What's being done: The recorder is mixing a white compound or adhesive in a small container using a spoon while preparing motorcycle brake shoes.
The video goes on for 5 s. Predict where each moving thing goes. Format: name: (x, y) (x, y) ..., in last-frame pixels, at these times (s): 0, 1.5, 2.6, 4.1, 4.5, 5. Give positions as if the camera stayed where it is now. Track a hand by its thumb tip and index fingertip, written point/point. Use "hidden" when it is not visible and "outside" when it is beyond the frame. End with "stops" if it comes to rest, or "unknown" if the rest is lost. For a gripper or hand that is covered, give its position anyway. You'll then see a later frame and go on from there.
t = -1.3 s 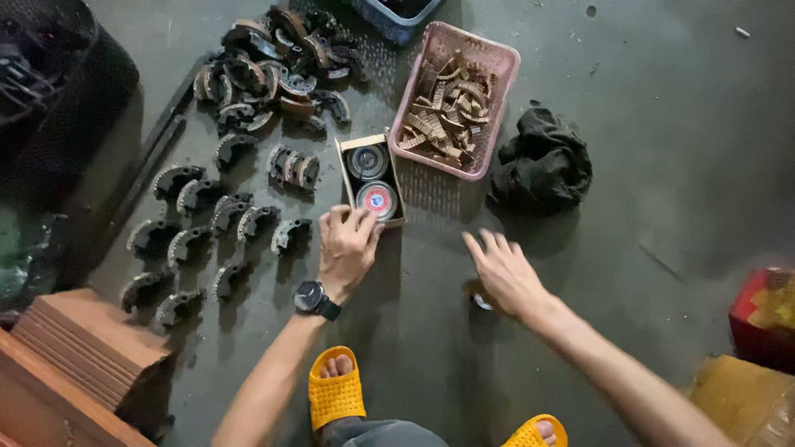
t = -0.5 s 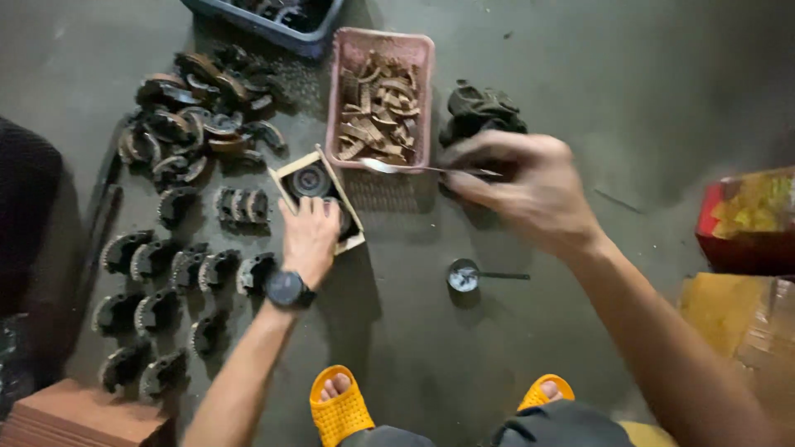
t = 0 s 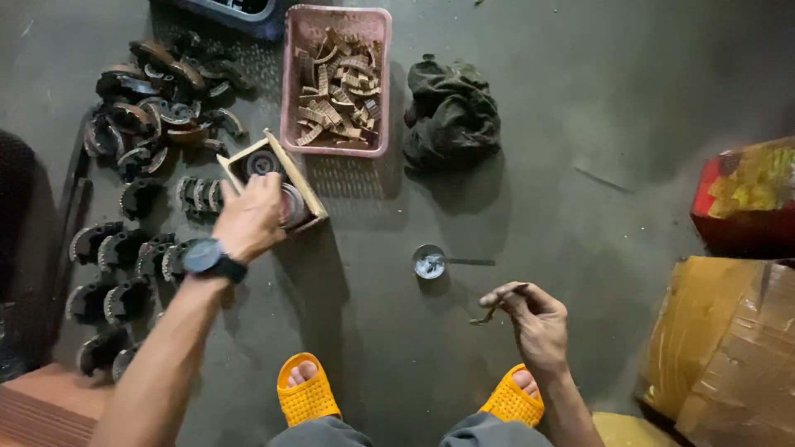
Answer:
pink-labelled tin can: (286, 206) (387, 258) (388, 293) (372, 263) (378, 272) (385, 277)
round tin lid: (287, 204) (380, 234) (395, 272) (466, 211) stops
metal spoon: (496, 304) (420, 249) (461, 277) (482, 288) (407, 307) (409, 306)
left hand: (279, 226)/(274, 189) (397, 273)/(393, 224) (390, 309)/(407, 272) (399, 285)/(360, 225) (402, 287)/(369, 232) (404, 294)/(376, 242)
right hand: (509, 294)/(499, 294) (425, 248)/(414, 225) (430, 309)/(414, 281) (518, 324)/(498, 297) (428, 341)/(411, 310) (420, 335)/(404, 309)

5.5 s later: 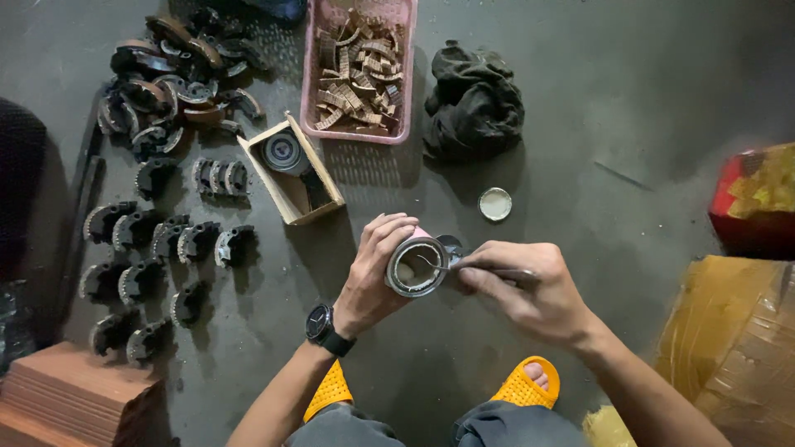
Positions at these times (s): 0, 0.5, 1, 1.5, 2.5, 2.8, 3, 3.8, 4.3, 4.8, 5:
pink-labelled tin can: (416, 264) (406, 252) (402, 250) (402, 250) (400, 240) (408, 243) (413, 242) (400, 240) (398, 242) (408, 255) (414, 259)
metal spoon: (470, 266) (472, 259) (499, 256) (499, 255) (518, 263) (545, 270) (555, 273) (483, 276) (481, 284) (444, 273) (437, 283)
left hand: (428, 279)/(412, 229) (423, 266)/(398, 216) (423, 264)/(397, 213) (426, 268)/(398, 214) (421, 261)/(397, 210) (422, 261)/(404, 216) (427, 262)/(409, 215) (420, 262)/(396, 208) (419, 263)/(395, 209) (417, 271)/(407, 223) (418, 274)/(413, 229)
right hand: (470, 274)/(461, 272) (485, 260)/(470, 254) (531, 249)/(509, 247) (542, 245)/(519, 247) (570, 256)/(544, 258) (602, 268)/(573, 272) (617, 269)/(589, 279) (496, 293)/(487, 272) (494, 295)/(488, 282) (459, 292)/(449, 272) (461, 310)/(429, 282)

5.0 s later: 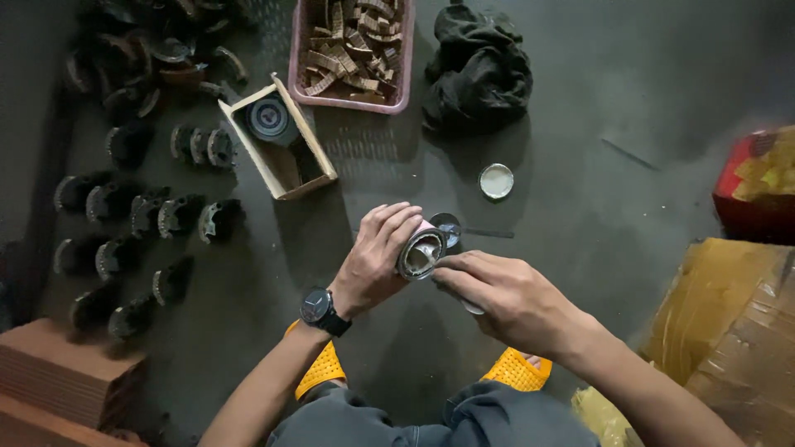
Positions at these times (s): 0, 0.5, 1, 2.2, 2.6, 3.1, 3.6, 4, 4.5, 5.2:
pink-labelled tin can: (421, 250) (424, 256) (413, 236) (428, 253) (416, 238) (399, 168) (387, 149) stops
metal spoon: (445, 274) (464, 261) (481, 239) (471, 239) (490, 226) (522, 189) (484, 187) (424, 165) (428, 181) (419, 186)
thin flat metal mixing blade: (486, 232) (486, 232) (486, 232) (486, 232) (486, 232) (486, 232) (486, 232) (486, 232) (456, 233) (451, 215)
left hand: (422, 262)/(419, 217) (424, 265)/(424, 223) (424, 253)/(408, 202) (419, 265)/(433, 223) (417, 256)/(412, 206) (406, 188)/(391, 140) (471, 209)/(482, 173) (435, 175)/(424, 171) (437, 185)/(430, 181) (425, 193)/(421, 187)
right hand: (469, 302)/(437, 274) (463, 266)/(457, 260) (503, 235)/(486, 232) (466, 245)/(462, 245) (506, 226)/(493, 222) (566, 180)/(544, 181) (479, 196)/(483, 182) (460, 265)/(459, 260) (450, 256)/(450, 248) (449, 224)/(450, 214)

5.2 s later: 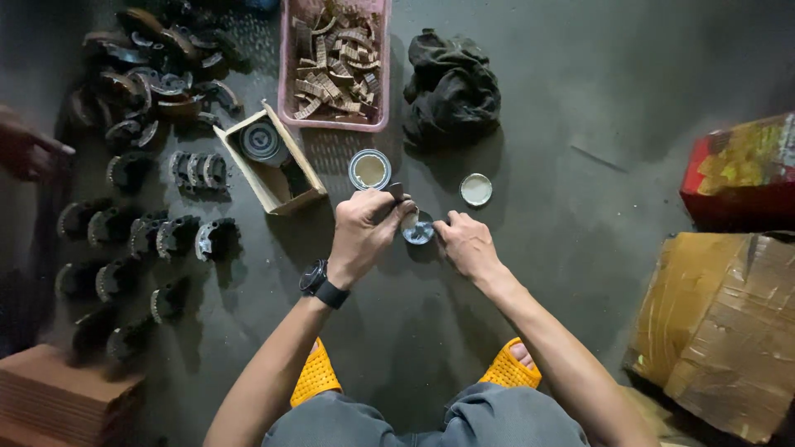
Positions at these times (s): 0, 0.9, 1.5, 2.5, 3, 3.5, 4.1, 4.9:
metal spoon: (401, 201) (426, 211) (430, 212) (435, 224) (427, 216) (424, 217) (417, 212) (428, 213)
thin flat metal mixing blade: (435, 227) (465, 241) (461, 244) (457, 241) (444, 242) (446, 240) (452, 242) (454, 235)
left hand: (407, 207)/(404, 202) (430, 216)/(426, 209) (433, 219)/(430, 210) (432, 228)/(434, 217) (424, 219)/(425, 210) (422, 218)/(422, 208) (421, 214)/(418, 204) (432, 216)/(431, 206)
right hand: (438, 236)/(438, 227) (465, 259)/(462, 241) (447, 260)/(444, 240) (445, 253)/(441, 237) (440, 255)/(438, 241) (442, 254)/(441, 243) (450, 255)/(450, 247) (445, 259)/(442, 239)

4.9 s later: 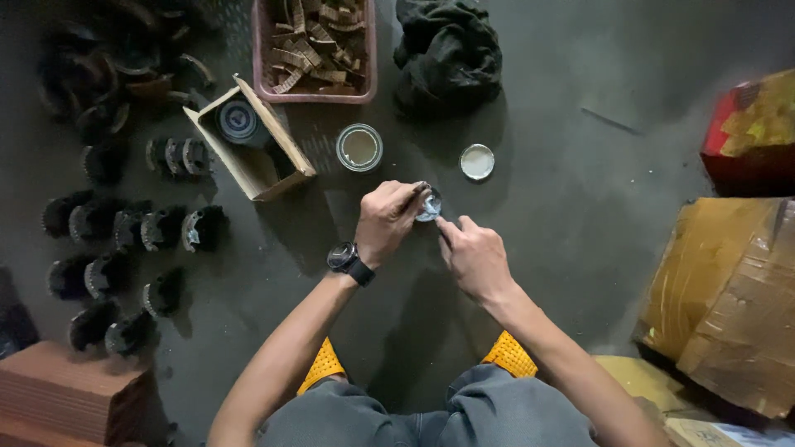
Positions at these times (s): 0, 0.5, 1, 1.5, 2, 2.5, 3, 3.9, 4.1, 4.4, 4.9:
metal spoon: (420, 194) (421, 194) (420, 195) (419, 197) (417, 193) (417, 192) (394, 187) (380, 179) (386, 181) (385, 181) (406, 185)
left hand: (424, 197)/(422, 186) (429, 199)/(428, 189) (425, 201)/(423, 190) (427, 198)/(423, 190) (424, 196)/(417, 196) (425, 195)/(416, 194) (399, 189)/(395, 180) (384, 180)/(381, 173) (384, 181)/(382, 175) (384, 173)/(384, 172) (410, 176)/(397, 189)
right hand: (441, 241)/(438, 221) (446, 239)/(442, 223) (445, 237)/(442, 220) (446, 236)/(444, 224) stops

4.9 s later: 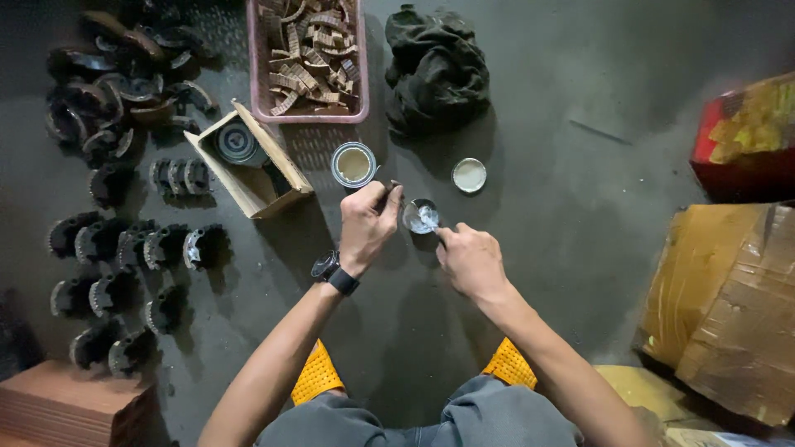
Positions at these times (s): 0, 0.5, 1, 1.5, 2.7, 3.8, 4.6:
metal spoon: (396, 197) (401, 197) (388, 199) (379, 203) (390, 167) (376, 171) (380, 162)
thin flat metal mixing blade: (436, 230) (429, 219) (441, 222) (440, 229) (426, 227) (426, 222) (415, 216)
left hand: (399, 188)/(387, 201) (410, 200)/(403, 205) (386, 195)/(384, 191) (379, 197)/(379, 190) (399, 167)/(393, 170) (380, 160)/(375, 170) (389, 153)/(373, 171)

